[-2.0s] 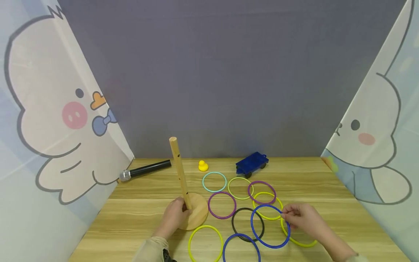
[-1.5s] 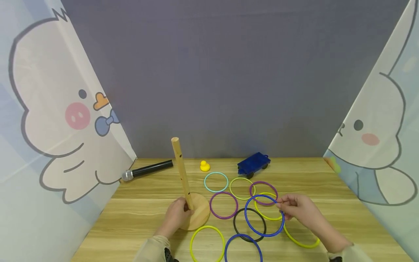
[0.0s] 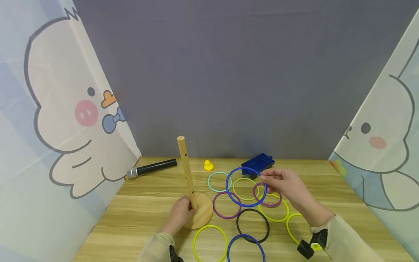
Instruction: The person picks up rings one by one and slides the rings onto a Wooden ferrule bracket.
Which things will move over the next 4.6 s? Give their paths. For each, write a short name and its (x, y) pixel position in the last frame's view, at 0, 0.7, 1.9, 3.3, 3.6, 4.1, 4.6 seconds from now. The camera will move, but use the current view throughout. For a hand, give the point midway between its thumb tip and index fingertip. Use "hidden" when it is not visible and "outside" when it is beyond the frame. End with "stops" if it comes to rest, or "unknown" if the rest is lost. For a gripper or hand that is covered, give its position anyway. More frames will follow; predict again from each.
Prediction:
blue plastic ring: (246, 187) (235, 177) (203, 159) (187, 153) (190, 158) (193, 169) (195, 175)
right hand: (263, 181) (251, 169) (221, 148) (205, 145) (206, 150) (209, 163) (210, 171)

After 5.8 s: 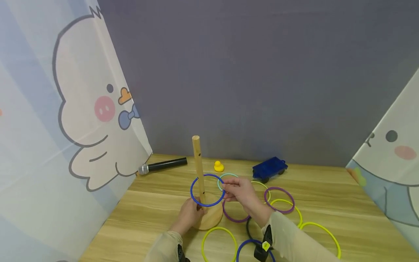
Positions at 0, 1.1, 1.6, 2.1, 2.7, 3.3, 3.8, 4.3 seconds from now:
blue plastic ring: (208, 190) (212, 198) (213, 202) (211, 205) (208, 208) stops
right hand: (221, 188) (225, 197) (226, 201) (223, 204) (219, 209) (218, 209) (222, 210) (244, 211)

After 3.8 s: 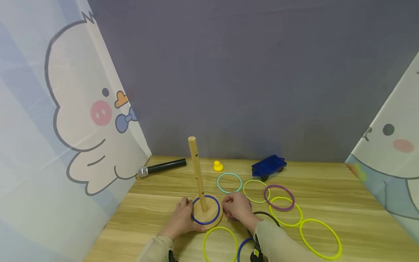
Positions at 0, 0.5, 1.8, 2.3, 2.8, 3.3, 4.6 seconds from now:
blue plastic ring: (255, 253) (255, 253) (256, 256) (260, 258) (264, 253) (263, 241) (249, 205)
right hand: (222, 209) (244, 210) outside outside (280, 256) (280, 240) (267, 202)

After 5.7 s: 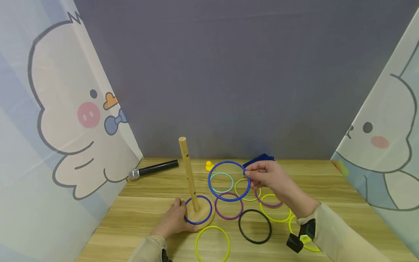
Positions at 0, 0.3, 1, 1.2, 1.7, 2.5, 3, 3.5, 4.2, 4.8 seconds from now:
blue plastic ring: (229, 181) (225, 174) (208, 155) (201, 151) (191, 147) (191, 161) (196, 179) (198, 191) (200, 203) (200, 205)
right hand: (247, 177) (243, 168) (227, 150) (219, 146) (210, 143) (208, 157) (210, 177) (212, 189) (213, 203) (212, 204)

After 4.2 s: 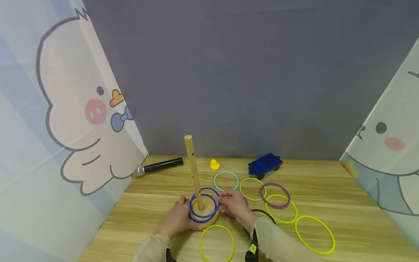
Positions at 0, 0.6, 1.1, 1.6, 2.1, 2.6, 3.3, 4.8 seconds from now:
right hand: (218, 202) (216, 203) (214, 205) (216, 208) (232, 208) (252, 209) (284, 205) (292, 205)

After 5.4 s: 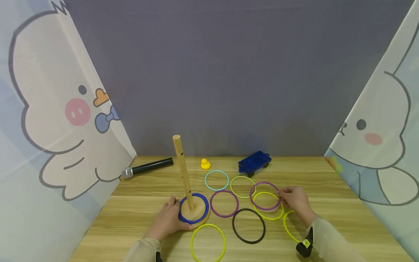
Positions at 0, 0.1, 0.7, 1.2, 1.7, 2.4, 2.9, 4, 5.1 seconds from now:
purple plastic ring: (265, 196) (264, 196) (253, 200) (240, 205) (227, 199) (210, 172) (194, 154) (193, 165) (199, 199)
right hand: (282, 198) (281, 198) (268, 199) (253, 201) (241, 192) (225, 163) (212, 144) (206, 157) (210, 193)

